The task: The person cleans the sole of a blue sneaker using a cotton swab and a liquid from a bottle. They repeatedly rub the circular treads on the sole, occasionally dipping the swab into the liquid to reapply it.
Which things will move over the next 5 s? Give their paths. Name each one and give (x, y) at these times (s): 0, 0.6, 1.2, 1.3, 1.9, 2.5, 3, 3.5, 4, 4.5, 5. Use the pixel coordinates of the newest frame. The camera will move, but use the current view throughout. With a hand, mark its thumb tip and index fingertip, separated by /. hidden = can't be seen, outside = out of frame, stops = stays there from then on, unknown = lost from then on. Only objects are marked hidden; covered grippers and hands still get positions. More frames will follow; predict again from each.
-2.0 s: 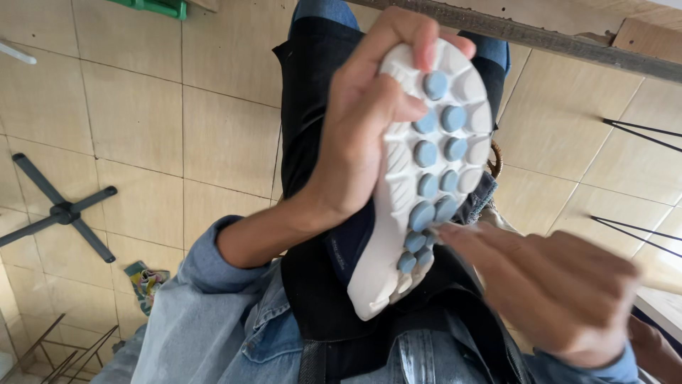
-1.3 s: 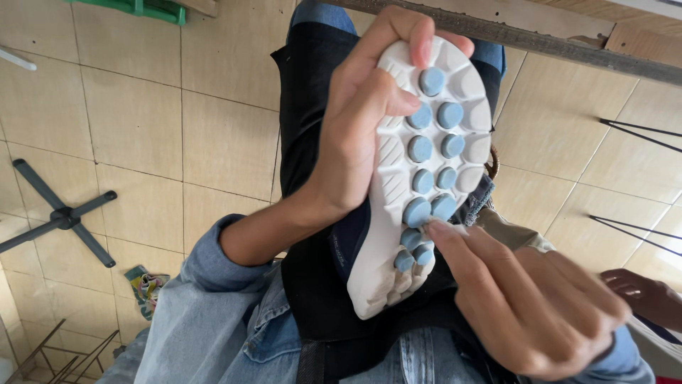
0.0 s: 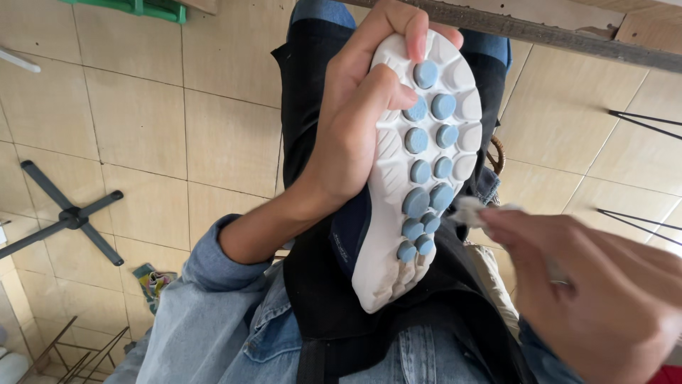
navy sneaker with white sole and blue treads: (413, 173) (422, 175) (418, 166) (420, 167) (417, 167) (417, 172) (426, 174) (425, 175) (428, 176) (423, 172) (425, 171)
small white cotton wad: (469, 211) (482, 217) (427, 220) (433, 219) (456, 214) (541, 144) (532, 93) (534, 92) (552, 65) (540, 69) (542, 81)
thin metal pick: hidden hidden hidden hidden hidden hidden hidden (589, 131) (528, 139) hidden hidden
left hand: (408, 98)/(422, 73) (421, 104)/(435, 81) (415, 96)/(427, 70) (421, 97)/(433, 72) (417, 93)/(425, 67) (509, 101)/(536, 48) (534, 115)/(527, 96) (527, 119)/(518, 65) (534, 128)/(554, 91) (513, 106)/(536, 87) (534, 113)/(544, 86)
right hand: (503, 226)/(490, 216) (522, 225)/(509, 212) (441, 225)/(439, 226) (456, 223)/(448, 224) (481, 239)/(478, 235) (552, 142)/(555, 138) (531, 127)/(525, 105) (564, 110)/(565, 118) (525, 105)/(544, 128) (543, 101)/(556, 111) (540, 101)/(554, 107)

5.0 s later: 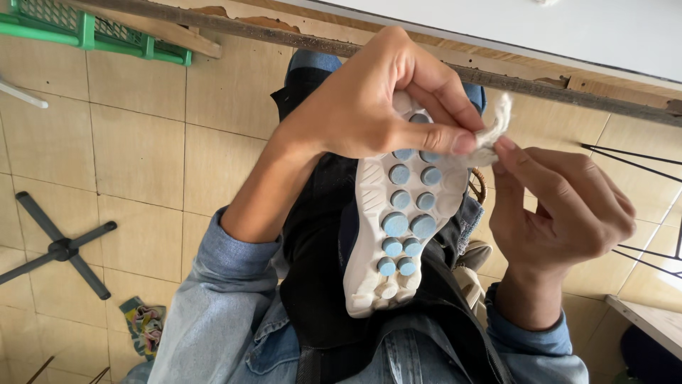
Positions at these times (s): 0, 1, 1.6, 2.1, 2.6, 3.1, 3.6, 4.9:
navy sneaker with white sole and blue treads: (400, 205) (397, 199) (378, 203) (384, 198) (376, 203) (387, 190) (389, 189) (399, 194)
small white cotton wad: (490, 133) (476, 152) (415, 215) (435, 221) (413, 217) (450, 233) (404, 233) (428, 243)
left hand: (479, 160)/(487, 139) (478, 164)/(473, 141) (422, 90)/(384, 130) (388, 106)/(422, 104) (406, 108)/(369, 135) (380, 135)/(402, 116) (370, 130)/(401, 118) (382, 117)/(427, 111)
right hand: (495, 146)/(505, 152) (476, 148)/(483, 148) (434, 218)/(407, 224) (465, 223)/(454, 226) (438, 221)/(409, 223) (478, 234)/(472, 225) (428, 227)/(413, 238) (466, 250)/(442, 252)

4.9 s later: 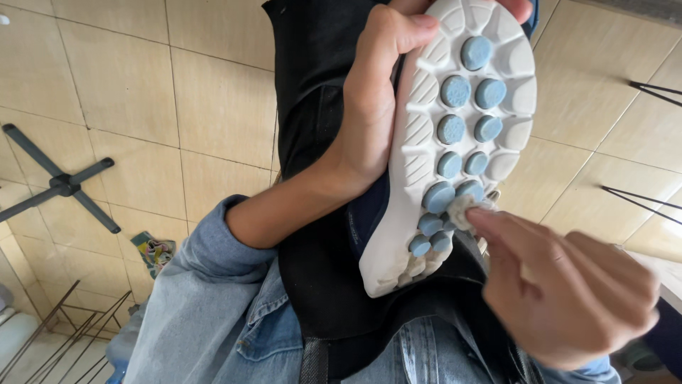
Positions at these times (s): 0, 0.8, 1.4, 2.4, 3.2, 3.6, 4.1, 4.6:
navy sneaker with white sole and blue treads: (442, 151) (446, 153) (440, 154) (450, 171) (470, 180) (460, 176) stops
small white cotton wad: (462, 211) (448, 220) (473, 224) (567, 120) (637, 80) (605, 73) (599, 99) (583, 85)
thin metal pick: hidden hidden hidden hidden (649, 126) (594, 109) (633, 121) (583, 133)
left hand: (430, 27)/(509, 17) (438, 28)/(505, 28) (431, 38)/(492, 31) (600, 147)/(605, 119) (623, 152)/(644, 96) (601, 120)/(615, 79) (617, 122)/(638, 105) (596, 128)/(579, 111)
right hand: (512, 222)/(482, 225) (497, 229)/(469, 245) (519, 250)/(502, 221) (555, 133)/(557, 130) (602, 109)/(606, 128) (596, 116)/(605, 105) (591, 110)/(599, 128) (540, 172)/(561, 126)

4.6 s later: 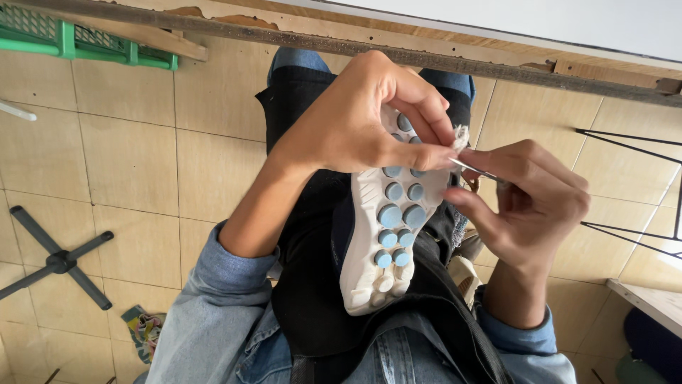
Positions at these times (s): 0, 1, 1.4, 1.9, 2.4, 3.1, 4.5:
navy sneaker with white sole and blue treads: (390, 207) (380, 205) (393, 198) (401, 200) (412, 199) (401, 196) (399, 194)
small white cotton wad: (459, 141) (451, 161) (424, 204) (398, 243) (410, 244) (414, 245) (392, 244)
left hand: (459, 166)/(454, 157) (448, 191)/(449, 166) (451, 141)/(463, 130) (377, 89)/(435, 106) (416, 116)/(461, 111) (391, 101)/(447, 108) (386, 99)/(445, 105)
right hand: (453, 200)/(465, 167) (418, 193)/(482, 166) (476, 223)/(465, 229) (410, 244)/(404, 245) (441, 247)/(419, 249) (436, 253)/(432, 247) (416, 241)/(407, 239)

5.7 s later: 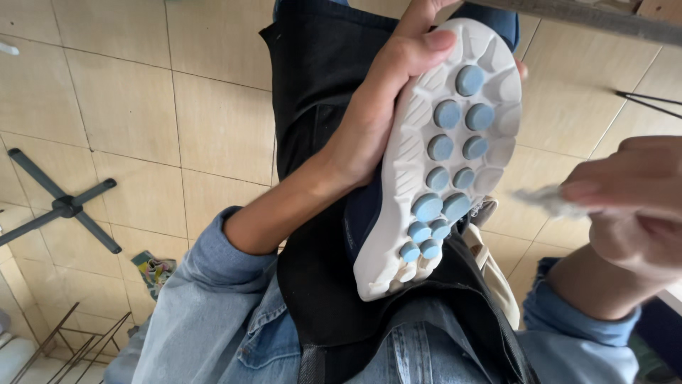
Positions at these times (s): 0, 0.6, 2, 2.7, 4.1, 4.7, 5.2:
navy sneaker with white sole and blue treads: (435, 162) (455, 182) hidden hidden hidden hidden outside
small white cotton wad: (549, 201) (545, 229) hidden outside outside (647, 16) (615, 67)
left hand: (445, 44)/(485, 10) (448, 184)/outside unknown
right hand: (598, 203)/(561, 187) (543, 234)/(587, 238) outside (678, 15)/outside outside (618, 54)/(607, 78) (627, 74)/(632, 92)

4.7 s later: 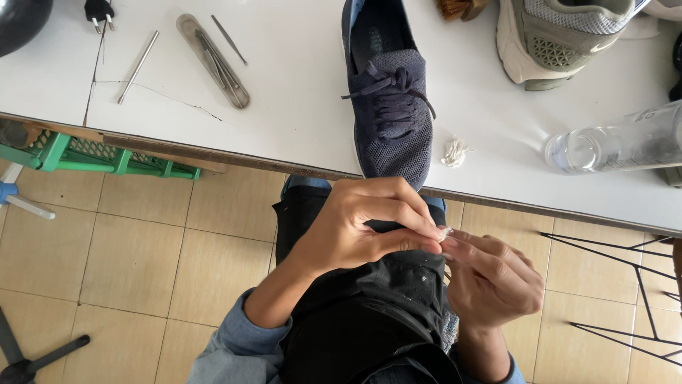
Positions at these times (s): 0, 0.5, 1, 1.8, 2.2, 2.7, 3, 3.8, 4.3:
navy sneaker with white sole and blue treads: (389, 92) (385, 90) (347, 179) (367, 311) (384, 328) (387, 319) (382, 315) (379, 313) (374, 306)
small white cotton wad: (442, 234) (452, 246) (496, 296) (428, 349) (394, 374) (410, 359) (381, 363) (400, 369) (389, 357)
thin metal pick: hidden hidden hidden hidden (436, 380) (438, 357) hidden hidden hidden
left hand: (440, 258)/(441, 243) (373, 217)/(445, 154) (312, 172)/(328, 130) (365, 291)/(368, 243) (390, 302)/(389, 259) (377, 298)/(385, 243) (374, 295)/(380, 246) (367, 303)/(373, 253) (359, 298)/(363, 246)
right hand: (454, 240)/(450, 250) (457, 249)/(461, 256) (491, 301)/(500, 302) (453, 348)/(441, 352) outside/(408, 373) outside/(410, 362) (395, 367)/(390, 373) outside/(406, 370) (407, 357)/(395, 350)

